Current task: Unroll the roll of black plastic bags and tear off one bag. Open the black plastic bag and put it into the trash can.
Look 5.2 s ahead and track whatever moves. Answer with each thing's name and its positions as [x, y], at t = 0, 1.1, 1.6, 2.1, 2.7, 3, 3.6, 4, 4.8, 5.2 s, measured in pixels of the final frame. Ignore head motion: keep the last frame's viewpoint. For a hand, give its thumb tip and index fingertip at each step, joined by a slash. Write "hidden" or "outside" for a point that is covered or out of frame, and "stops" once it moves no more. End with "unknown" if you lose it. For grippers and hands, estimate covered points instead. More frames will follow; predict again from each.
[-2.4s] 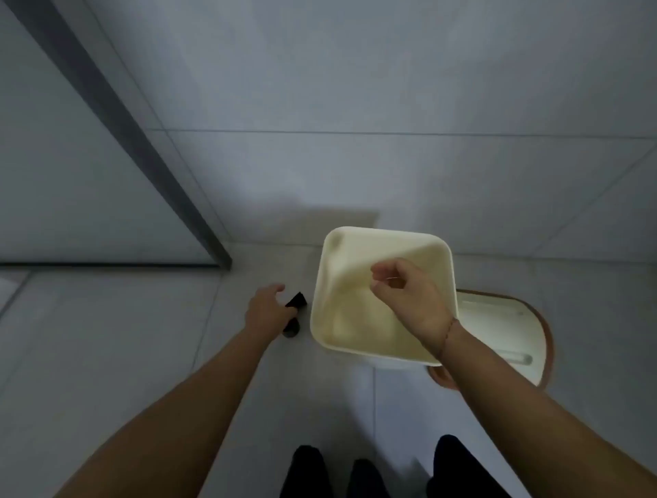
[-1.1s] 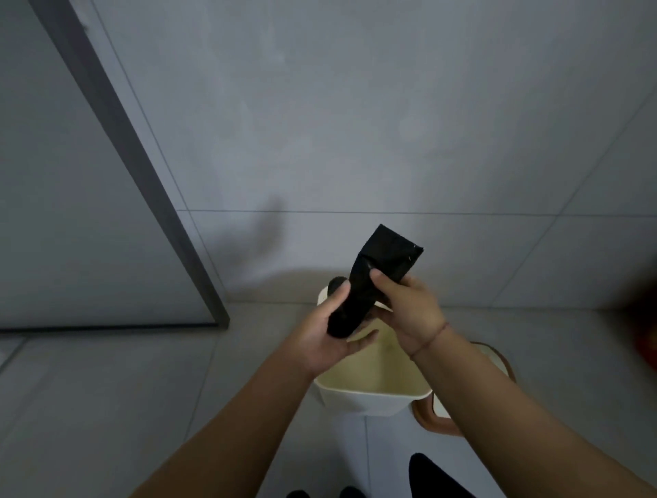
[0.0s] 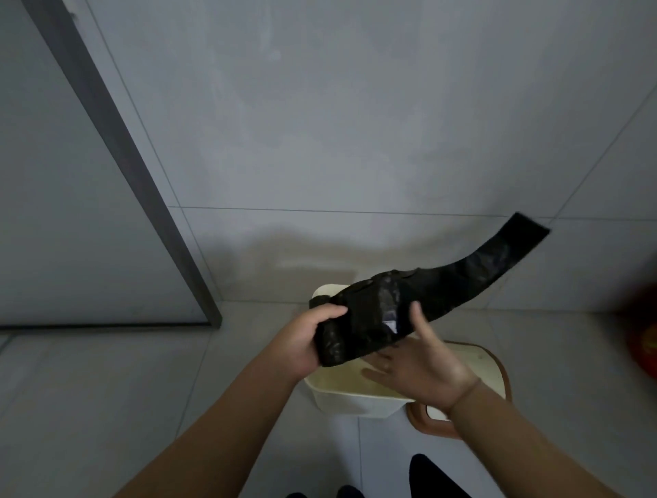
roll of black plastic bags: [327, 334] [321, 320] [323, 310] [326, 293] [294, 303] [273, 350] [278, 360] [283, 381] stops
black plastic bag: [436, 287] [382, 318] [392, 336] [388, 326] [403, 308] [376, 320] [350, 316] [390, 273] [343, 228] [420, 302]
left hand: [351, 315]/[365, 307] [355, 305]/[341, 306] [353, 291]/[340, 295] [348, 283]/[340, 287] [293, 267]/[286, 282] [276, 338]/[272, 337] [288, 378]/[276, 360] [317, 304]/[309, 274] [374, 239]/[365, 249] [411, 294]/[418, 292]
right hand: [404, 302]/[356, 323] [380, 311]/[408, 352] [371, 292]/[380, 312] [376, 281]/[383, 301] [401, 261]/[407, 285] [372, 280]/[367, 289] [343, 286]/[339, 291] [383, 230]/[382, 230] [410, 333]/[402, 321] [422, 269]/[407, 284]

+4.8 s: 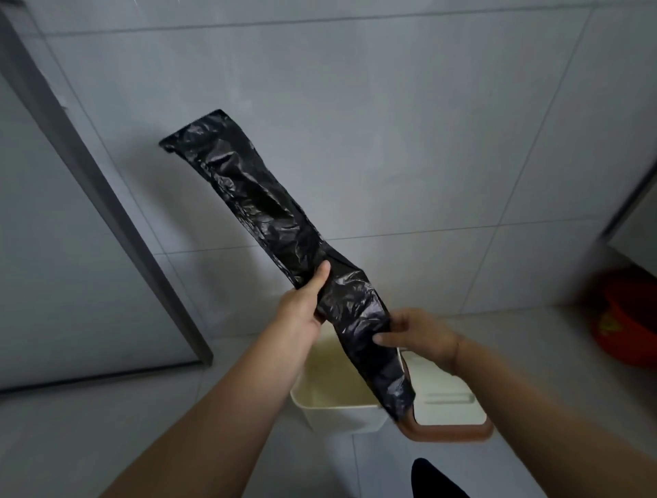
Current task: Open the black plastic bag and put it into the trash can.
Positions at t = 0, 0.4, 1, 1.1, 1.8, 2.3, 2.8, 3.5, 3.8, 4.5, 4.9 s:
black plastic bag: [308, 257] [375, 311] [337, 326] [335, 311] [357, 323] [356, 319] [345, 294] [351, 308] [347, 325] [347, 315] [350, 314]
left hand: [334, 263]/[331, 272] [365, 305]/[373, 303] [339, 263]/[353, 273] [317, 256]/[351, 275] [359, 291]/[365, 284] [354, 283]/[366, 270] [331, 259]/[351, 257] [333, 266]/[339, 271] [347, 282]/[352, 261] [360, 275]/[359, 261] [349, 266]/[355, 270]
right hand: [374, 339]/[368, 330] [374, 283]/[362, 297] [363, 295]/[351, 277] [360, 284]/[360, 296] [356, 283]/[355, 290] [360, 270]/[349, 283] [368, 258]/[363, 270] [369, 271]/[359, 277] [353, 275]/[346, 275] [353, 277]/[354, 282] [353, 274]/[352, 269]

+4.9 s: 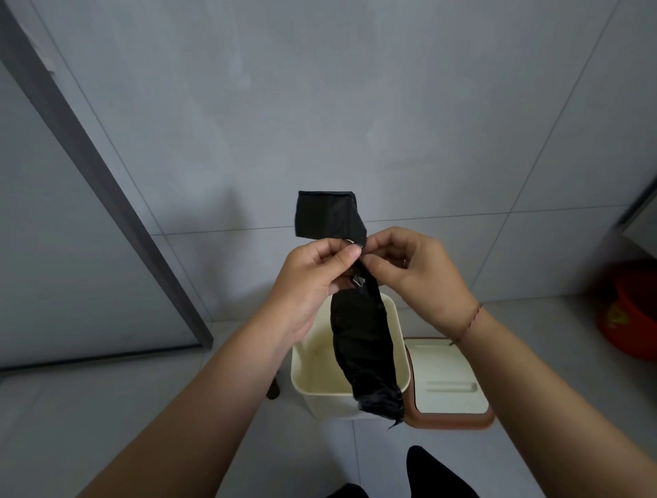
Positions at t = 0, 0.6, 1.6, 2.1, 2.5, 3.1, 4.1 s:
black plastic bag: [358, 300] [362, 304] [357, 302] [349, 291] [350, 304] [363, 291] [377, 280]
left hand: [358, 250]/[365, 254] [360, 260]/[366, 265] [346, 249]/[372, 255] [346, 261]/[352, 251] [316, 259]/[321, 249] [323, 276]/[324, 257] [316, 250]/[314, 265]
right hand: [363, 258]/[361, 252] [362, 263]/[365, 265] [362, 256]/[359, 259] [379, 254]/[393, 256] [379, 261]/[373, 266] [397, 248]/[398, 231] [465, 200]/[460, 213]

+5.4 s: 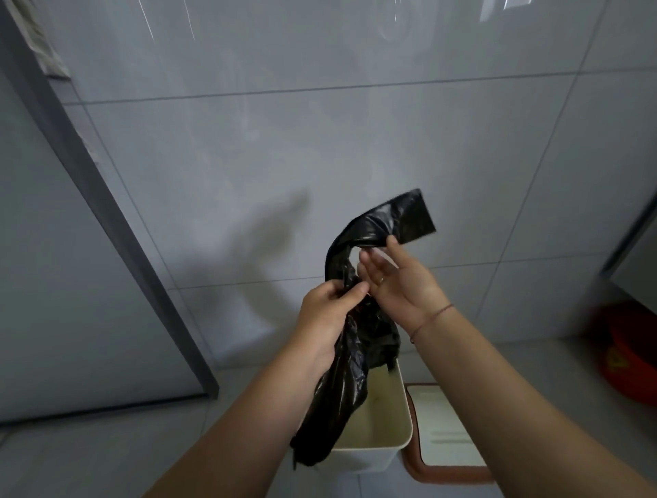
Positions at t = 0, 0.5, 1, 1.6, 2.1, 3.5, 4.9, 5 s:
black plastic bag: [357, 323] [352, 320] [355, 322] [362, 330] [353, 344] [344, 345] [358, 362] [353, 363]
left hand: [370, 282]/[369, 287] [359, 285]/[366, 287] [364, 287]/[365, 288] [299, 299]/[308, 299] [313, 333]/[310, 322] [281, 339]/[291, 342] [314, 377]/[299, 368] [294, 369]/[283, 369]
right hand: [384, 237]/[369, 245] [370, 289]/[361, 298] [368, 292]/[362, 302] [410, 300]/[396, 300] [411, 328]/[403, 302] [397, 354]/[388, 352] [440, 351]/[429, 348] [434, 354]/[425, 355]

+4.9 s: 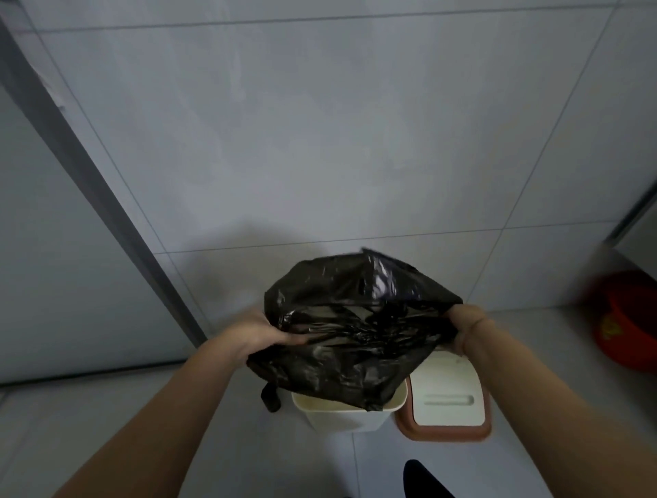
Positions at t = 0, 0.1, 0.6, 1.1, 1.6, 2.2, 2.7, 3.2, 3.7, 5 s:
black plastic bag: [354, 327] [349, 328] [346, 322] [351, 343] [350, 372] [350, 348] [345, 365] [349, 361] [343, 361] [346, 374]
left hand: [309, 341]/[293, 332] [288, 334]/[277, 333] [258, 326]/[265, 328] [351, 332]/[336, 276] [312, 321]/[286, 307] [309, 301]/[309, 308] [298, 329]/[304, 322] [281, 332]/[299, 318] [295, 319]/[295, 328] [297, 457]/[295, 427]
right hand: [439, 316]/[428, 314] [433, 320]/[424, 321] [412, 302]/[405, 319] [364, 308]/[357, 307] [413, 328]/[428, 318] [355, 376]/[350, 326] [343, 392]/[345, 381] [402, 323]/[390, 313] [401, 323]/[385, 322] [409, 418]/[400, 387]

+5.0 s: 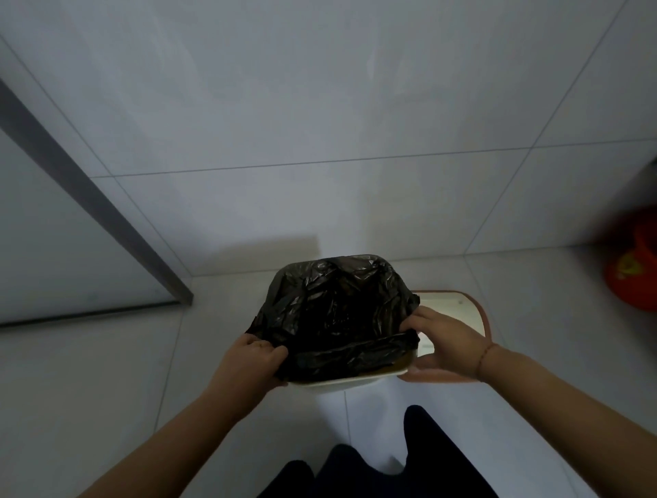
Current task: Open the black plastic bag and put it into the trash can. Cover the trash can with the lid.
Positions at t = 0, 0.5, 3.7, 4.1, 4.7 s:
black plastic bag: [337, 318] [339, 308] [329, 300] stops
cream and brown trash can lid: [452, 327] [452, 327] [452, 328] [500, 287] [333, 286]
left hand: [279, 407]/[276, 376] [284, 365]/[281, 368] [444, 335]/[403, 322] [482, 291]/[438, 252] [296, 271]/[275, 254]
right hand: [408, 365]/[398, 332] [417, 358]/[416, 347] [477, 315]/[483, 323] [547, 269]/[537, 280] [377, 254]/[380, 243]

